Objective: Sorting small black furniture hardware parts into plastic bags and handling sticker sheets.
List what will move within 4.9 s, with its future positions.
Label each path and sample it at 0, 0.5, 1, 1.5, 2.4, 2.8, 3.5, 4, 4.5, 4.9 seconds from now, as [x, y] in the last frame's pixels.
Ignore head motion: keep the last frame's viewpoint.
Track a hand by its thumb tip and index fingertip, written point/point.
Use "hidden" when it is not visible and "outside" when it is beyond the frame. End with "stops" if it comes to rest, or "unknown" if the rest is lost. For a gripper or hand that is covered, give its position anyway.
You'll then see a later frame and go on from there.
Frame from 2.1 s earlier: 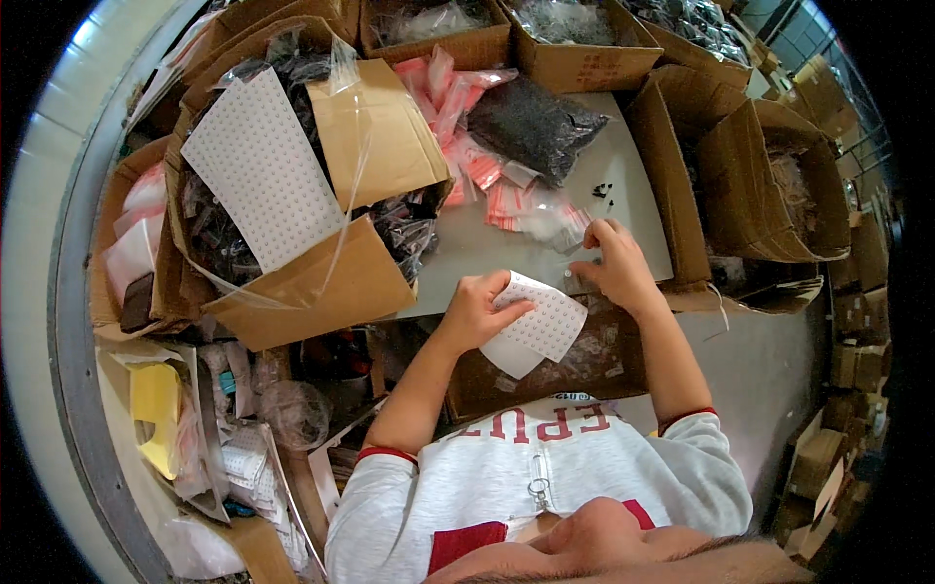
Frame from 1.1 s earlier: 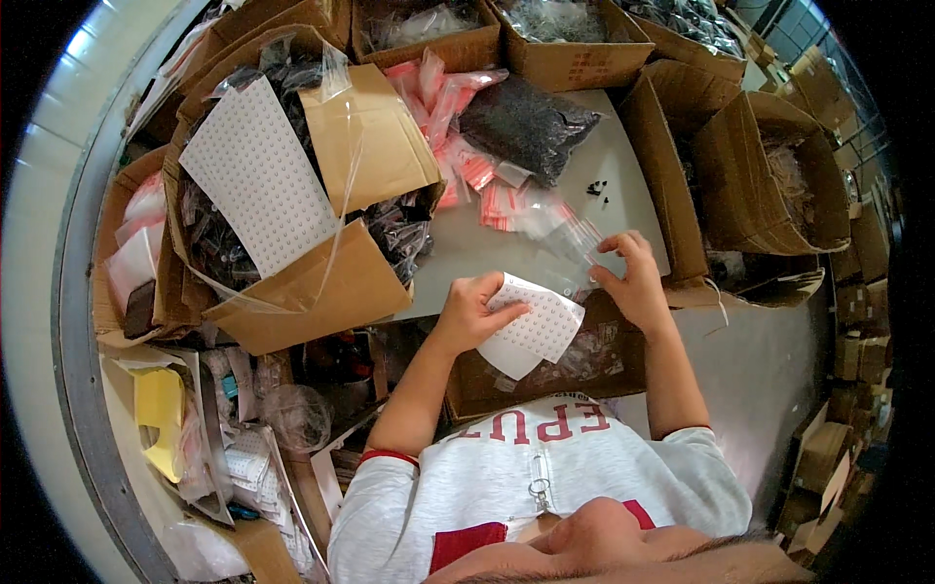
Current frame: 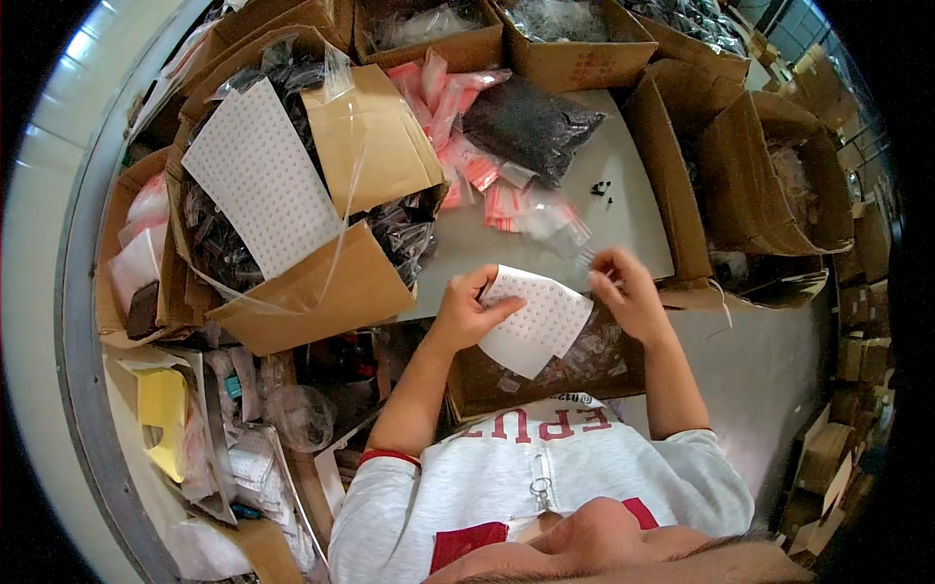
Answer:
small clear zip bag: hidden hidden hidden hidden [564, 238] [562, 240] [560, 238] [582, 247] [598, 262] hidden
right hand: [583, 292]/[596, 268] [572, 305]/[576, 291] [575, 297]/[578, 282] [576, 293]/[580, 274] [585, 244]/[582, 228] [583, 247]/[582, 222] [570, 222]/[576, 212] [595, 250]/[612, 239] [611, 288]/[613, 264] [567, 295]/[563, 277]

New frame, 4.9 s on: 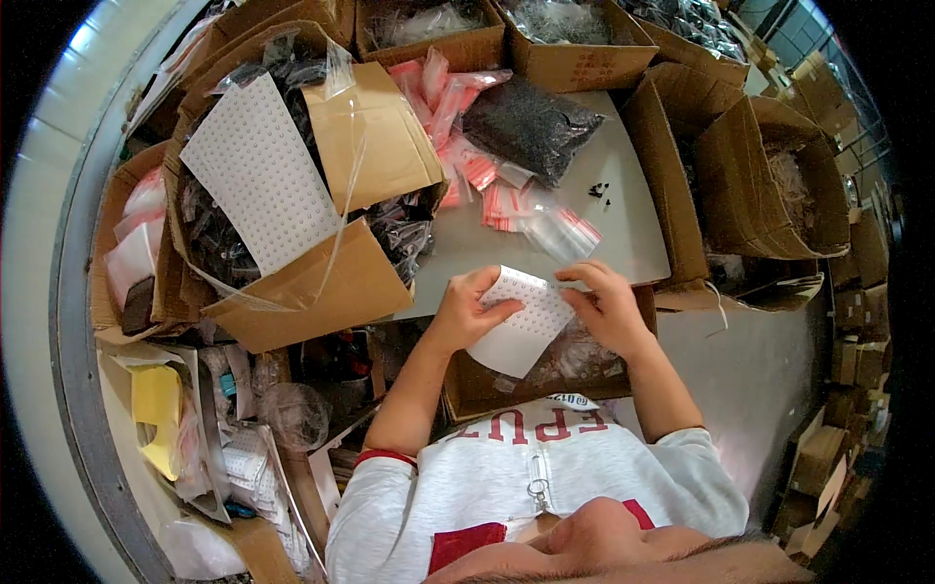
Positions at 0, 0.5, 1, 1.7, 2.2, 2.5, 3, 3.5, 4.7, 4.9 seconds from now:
small clear zip bag: [574, 241] [574, 241] [585, 247] [585, 253] [580, 256] [582, 276] hidden hidden hidden hidden
small clear zip bag: hidden hidden hidden hidden hidden hidden [565, 232] [565, 233] [583, 261] [584, 265]
left hand: [519, 305]/[510, 286] [522, 306]/[514, 282] [523, 305]/[514, 283] [521, 306]/[515, 282] [523, 306]/[517, 282] [522, 308]/[514, 284] [526, 313]/[517, 289] [527, 311]/[513, 291] [553, 321]/[558, 313] [553, 322]/[557, 315]
right hand: [564, 295]/[561, 277] [557, 298]/[559, 291] [611, 249]/[620, 227] [599, 261]/[603, 238] [589, 242]/[597, 232] [592, 260]/[604, 248] [533, 292]/[536, 279] [584, 231]/[578, 215] [595, 258]/[606, 230] [595, 262]/[604, 231]

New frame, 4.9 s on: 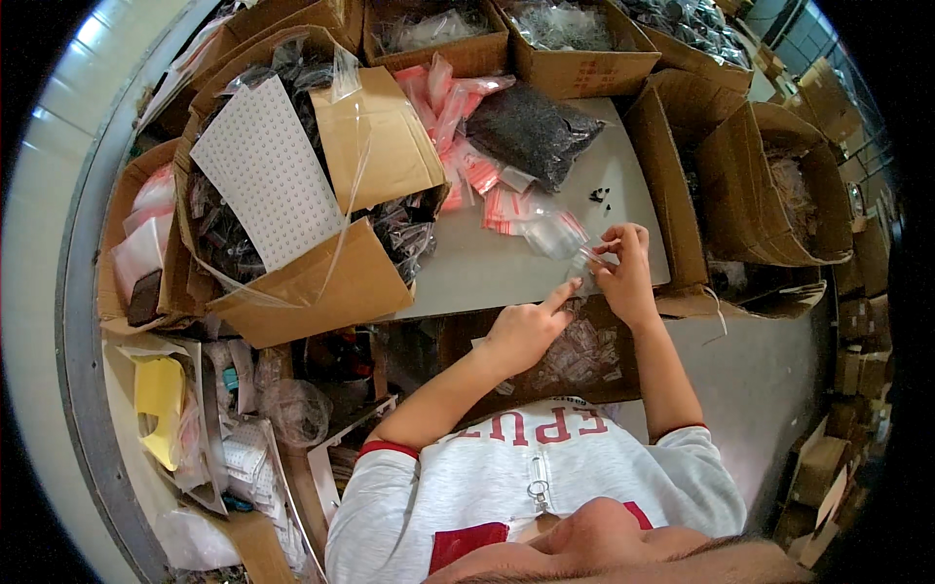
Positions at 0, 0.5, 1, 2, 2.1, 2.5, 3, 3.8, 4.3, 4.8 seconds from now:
folded white sticker sheet: hidden hidden hidden [549, 353] [548, 352] [550, 341] [527, 327] [525, 336] [522, 338] [512, 319]
small clear zip bag: [583, 269] [582, 283] [588, 302] hidden hidden hidden hidden hidden hidden hidden
small clear zip bag: hidden hidden hidden [558, 233] [558, 233] [561, 236] [589, 252] [588, 249] [588, 249] [578, 251]
left hand: [552, 325]/[555, 319] [551, 331]/[551, 329] [550, 336]/[554, 329] [554, 334]/[543, 318] [554, 333]/[543, 317] [548, 333]/[534, 315] [515, 312]/[510, 292] [514, 320]/[513, 298] [512, 309]/[508, 294] [504, 293]/[499, 276]
right hand: [594, 267]/[604, 236] [590, 261]/[589, 241] [584, 248]/[589, 235] [560, 315]/[566, 301] [561, 314]/[567, 301] [578, 236]/[587, 225] [605, 260]/[614, 248] [558, 321]/[565, 299] [568, 306]/[570, 294] [593, 246]/[598, 227]

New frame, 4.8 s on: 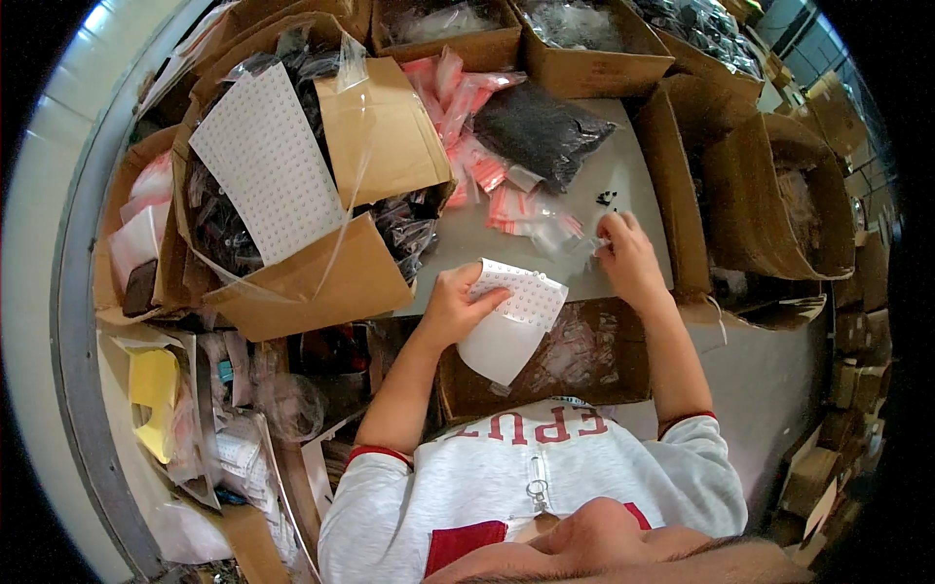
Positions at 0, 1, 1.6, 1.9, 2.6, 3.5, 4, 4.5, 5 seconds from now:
small clear zip bag: hidden [563, 235] [581, 254] [577, 250] [576, 273] hidden hidden hidden hidden
right hand: [597, 249]/[602, 230] [578, 242]/[584, 228] [602, 276]/[619, 259] [546, 292]/[546, 274] [586, 251]/[584, 236] [597, 265]/[612, 244] [586, 236]/[599, 229] [591, 251]/[599, 246] [572, 240]/[580, 223]

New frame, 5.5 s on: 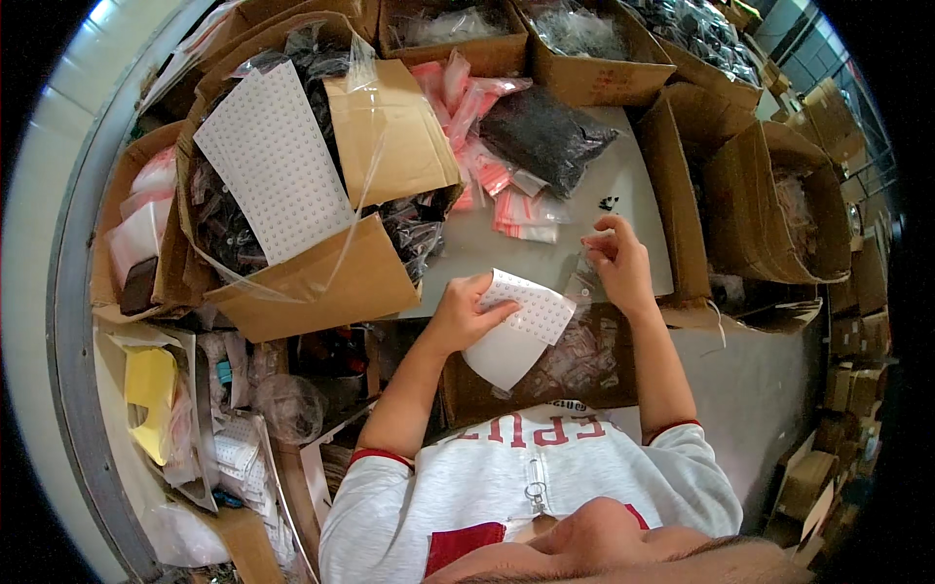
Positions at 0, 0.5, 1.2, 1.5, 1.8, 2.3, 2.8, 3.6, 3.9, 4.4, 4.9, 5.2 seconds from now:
folded white sticker sheet: [519, 327] [519, 328] [517, 327] [510, 336] [512, 335] [518, 332] [517, 334] [517, 334] [518, 335] [519, 335] [533, 350] [485, 370]
small clear zip bag: hidden hidden hidden hidden hidden hidden [544, 213] [564, 222] [570, 223] [588, 267] [591, 270] [590, 282]
left hand: [513, 306]/[509, 289] [515, 306]/[510, 291] [515, 308]/[507, 292] [516, 315]/[504, 298] [522, 313]/[508, 298] [518, 313]/[505, 300] [517, 318]/[503, 303] [513, 318]/[506, 301] [514, 317]/[506, 302] [513, 318]/[507, 302] [561, 330]/[555, 313] [543, 322]/[549, 310]
right hand: [586, 250]/[596, 227] [581, 232]/[594, 238] [549, 292]/[549, 273] [520, 297]/[524, 285] [532, 304]/[533, 295] [589, 261]/[609, 232] [566, 217]/[569, 196] [584, 245]/[596, 226] [578, 232]/[591, 222] [604, 275]/[614, 257] [611, 275]/[609, 264] [621, 285]/[621, 277]

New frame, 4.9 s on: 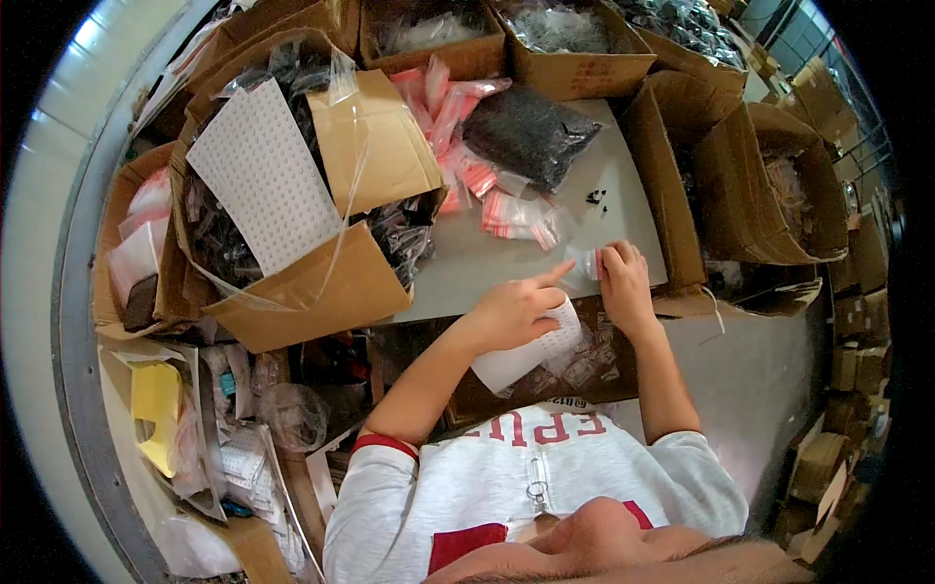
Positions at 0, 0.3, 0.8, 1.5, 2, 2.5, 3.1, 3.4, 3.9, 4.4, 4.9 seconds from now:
folded white sticker sheet: [527, 347] [482, 370] [512, 344] [522, 356] [544, 327] [531, 331] [518, 348] [515, 346] [509, 326] stops
small clear zip bag: [581, 264] [582, 276] [557, 267] [556, 265] [561, 266] [573, 281] [567, 276] [567, 276] hidden hidden hidden
left hand: [554, 326]/[547, 309] [537, 319]/[542, 306] [525, 325]/[519, 309] [534, 336]/[522, 323] [535, 328]/[533, 316] [524, 326]/[516, 312] [512, 319]/[510, 309] [515, 315]/[510, 306] [508, 294]/[492, 291] stops
right hand: [602, 267]/[600, 257] [613, 277]/[612, 269] [601, 303]/[599, 290] [556, 308]/[560, 295] [577, 268]/[588, 254] [584, 301]/[590, 274] [561, 327]/[565, 313] [566, 317]/[569, 308] [581, 259]/[579, 236] [582, 234]/[595, 209] [574, 241]/[580, 233]

